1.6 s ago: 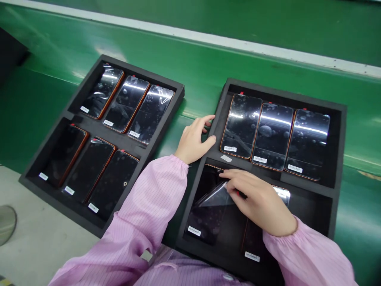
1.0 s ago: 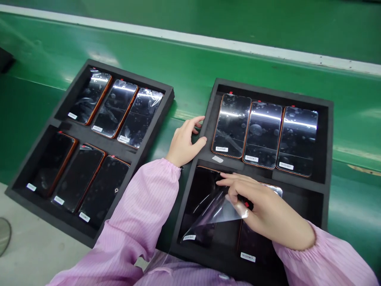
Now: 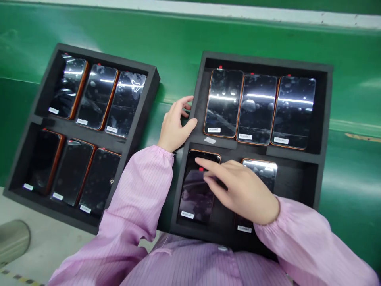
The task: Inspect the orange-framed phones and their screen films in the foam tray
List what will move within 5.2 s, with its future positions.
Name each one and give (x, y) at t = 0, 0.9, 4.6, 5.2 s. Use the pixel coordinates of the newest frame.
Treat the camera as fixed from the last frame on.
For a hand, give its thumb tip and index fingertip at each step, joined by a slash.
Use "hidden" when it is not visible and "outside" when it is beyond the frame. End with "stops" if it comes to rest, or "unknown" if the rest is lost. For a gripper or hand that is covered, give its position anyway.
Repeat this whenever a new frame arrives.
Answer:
clear screen film with label: (255, 195) (255, 195) (260, 210) (280, 215)
left hand: (192, 120)/(195, 100) (193, 119)/(193, 99) (164, 88)/(173, 62) (191, 102)/(197, 96)
right hand: (209, 176)/(196, 161) (197, 179)/(183, 173) (254, 170)/(248, 164) (294, 178)/(298, 186)

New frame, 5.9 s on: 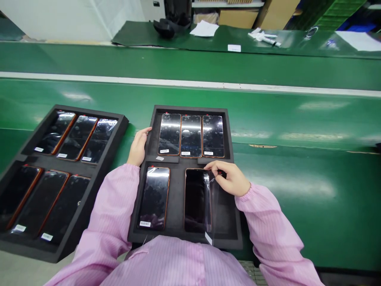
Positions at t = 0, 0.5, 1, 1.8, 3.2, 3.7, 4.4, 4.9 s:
orange-framed phone: (198, 200) (198, 200) (198, 200) (198, 203) (204, 193) stops
clear screen film with label: (208, 203) (200, 198) (189, 181) (200, 201) (208, 195) stops
left hand: (144, 133)/(151, 128) (145, 133)/(152, 129) (146, 135)/(150, 130) (198, 182)/(191, 170) (192, 175)/(219, 198) (188, 174)/(219, 199) (189, 176)/(218, 199) (199, 200)/(218, 201)
right hand: (219, 175)/(219, 178) (207, 178)/(201, 171) (207, 176)/(201, 161) (223, 174)/(219, 171) (227, 169)/(225, 170) (225, 169)/(222, 169) (224, 169)/(220, 169) (221, 174)/(218, 166)

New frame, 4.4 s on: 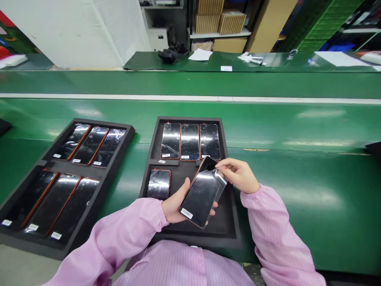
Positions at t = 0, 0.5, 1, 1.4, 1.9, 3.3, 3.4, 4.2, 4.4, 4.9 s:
orange-framed phone: (201, 191) (202, 192) (208, 197) (207, 202) (204, 202) (196, 182) stops
clear screen film with label: (204, 195) (203, 195) (207, 199) (207, 203) (204, 202) (196, 182) stops
left hand: (187, 175)/(214, 196) (196, 194)/(214, 198) (193, 227)/(215, 200) (204, 211)/(213, 202) (200, 198)/(201, 190) (171, 125)/(173, 118) (170, 125)/(172, 115) (164, 114)/(170, 110) stops
right hand: (217, 167)/(215, 168) (216, 172)/(213, 166) (219, 175)/(222, 154) (219, 173)/(214, 163) (208, 177)/(202, 170) (191, 127)/(192, 124) (188, 127)/(189, 124) (171, 114)/(167, 110) (173, 116)/(170, 116) (174, 121)/(171, 111)

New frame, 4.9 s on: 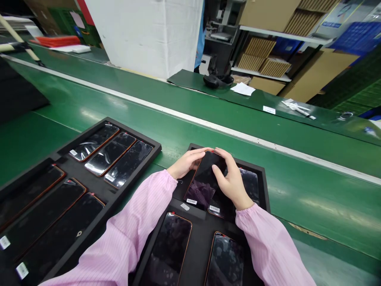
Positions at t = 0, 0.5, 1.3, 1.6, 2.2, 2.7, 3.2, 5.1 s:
orange-framed phone: (221, 199) (221, 199) (221, 199) (221, 199) (221, 199) (221, 199) (224, 191) hidden
left hand: (207, 153)/(213, 150) (205, 159)/(215, 150) (205, 149)/(214, 152) (206, 151)/(212, 152) (204, 160)/(211, 153) (202, 172)/(212, 153) (199, 160)/(202, 152) unknown
right hand: (215, 166)/(216, 153) (221, 162)/(221, 163) (221, 168)/(222, 171) (223, 166)/(227, 171) (212, 169)/(221, 159) (217, 176)/(214, 155) (227, 170)/(223, 165) (214, 182)/(207, 169)

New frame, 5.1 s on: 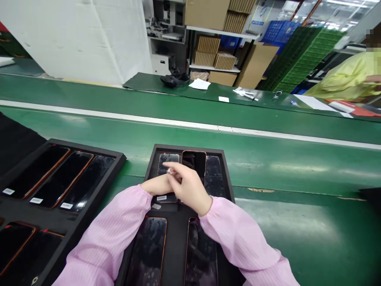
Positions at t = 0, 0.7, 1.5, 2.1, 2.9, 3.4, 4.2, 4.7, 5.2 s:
orange-framed phone: (202, 253) (202, 253) (202, 253) (202, 253) (202, 253) (202, 253) (202, 253) (202, 253) (199, 261)
orange-framed phone: (214, 177) (211, 181) (221, 181) (222, 182) (218, 182) (220, 182) (217, 184) stops
clear screen film with label: (202, 253) (202, 253) (202, 253) (202, 253) (202, 253) (202, 253) (202, 253) (202, 253) (199, 263)
right hand: (173, 173)/(165, 162) (206, 161)/(206, 158) (233, 166)/(235, 166) (231, 167)/(225, 166) (256, 195)/(254, 177) unknown

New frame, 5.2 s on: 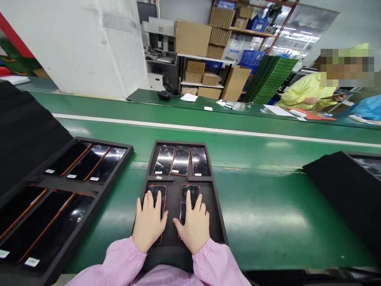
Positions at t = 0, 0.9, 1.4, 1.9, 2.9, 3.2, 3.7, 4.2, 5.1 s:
orange-framed phone: (190, 211) (201, 215) (184, 212) (176, 209) stops
orange-framed phone: (180, 160) (180, 160) (180, 160) (180, 160) (180, 160) (181, 158) (184, 157) (201, 182) (196, 212)
orange-framed phone: (200, 161) (200, 161) (200, 161) (199, 159) (194, 156) stops
left hand: (163, 211)/(159, 193) (150, 197)/(153, 187) (174, 163)/(163, 153) (172, 162)/(164, 155) (165, 153)/(163, 154) (165, 156)/(163, 153) (158, 153)/(155, 150) (156, 156)/(154, 152) (151, 166)/(149, 159)
right hand: (178, 216)/(190, 191) (208, 201)/(195, 197) (191, 211)/(189, 205) (192, 165)/(198, 160) (183, 160)/(190, 151) (173, 163)/(185, 152) (189, 152)/(188, 151) (204, 179)/(203, 164) (202, 208)/(204, 200)

